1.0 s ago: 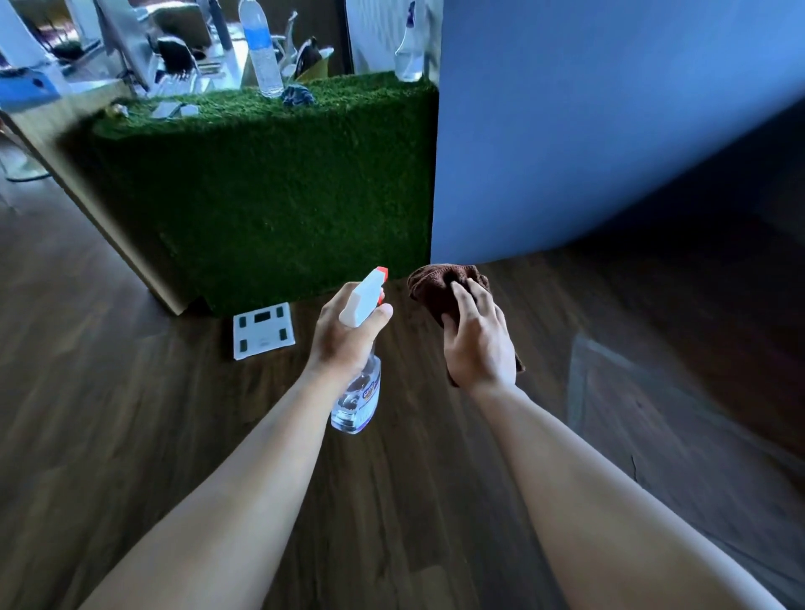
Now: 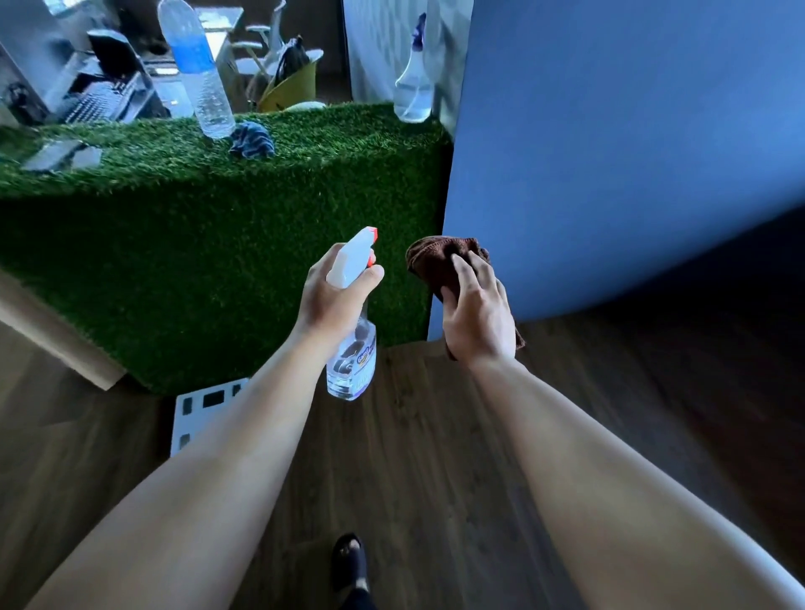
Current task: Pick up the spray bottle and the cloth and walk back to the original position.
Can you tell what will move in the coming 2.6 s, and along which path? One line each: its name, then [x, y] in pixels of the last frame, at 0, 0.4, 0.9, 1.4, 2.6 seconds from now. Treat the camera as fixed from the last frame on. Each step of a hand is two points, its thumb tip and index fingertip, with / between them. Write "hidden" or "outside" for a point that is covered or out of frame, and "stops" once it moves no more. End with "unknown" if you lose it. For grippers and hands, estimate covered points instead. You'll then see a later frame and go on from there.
clear spray bottle with white and red trigger head: [352, 323] [352, 227] [369, 146] [368, 95] [367, 81]
brown cloth: [444, 267] [430, 197] [427, 130] [415, 106] [398, 118]
left hand: [377, 268]/[375, 260] [375, 186]/[375, 182] [384, 110]/[383, 110] [376, 62]/[375, 61] [379, 53]/[377, 51]
right hand: [447, 290]/[457, 256] [427, 214]/[441, 190] [427, 143]/[437, 124] [415, 117]/[423, 101] [391, 121]/[406, 113]

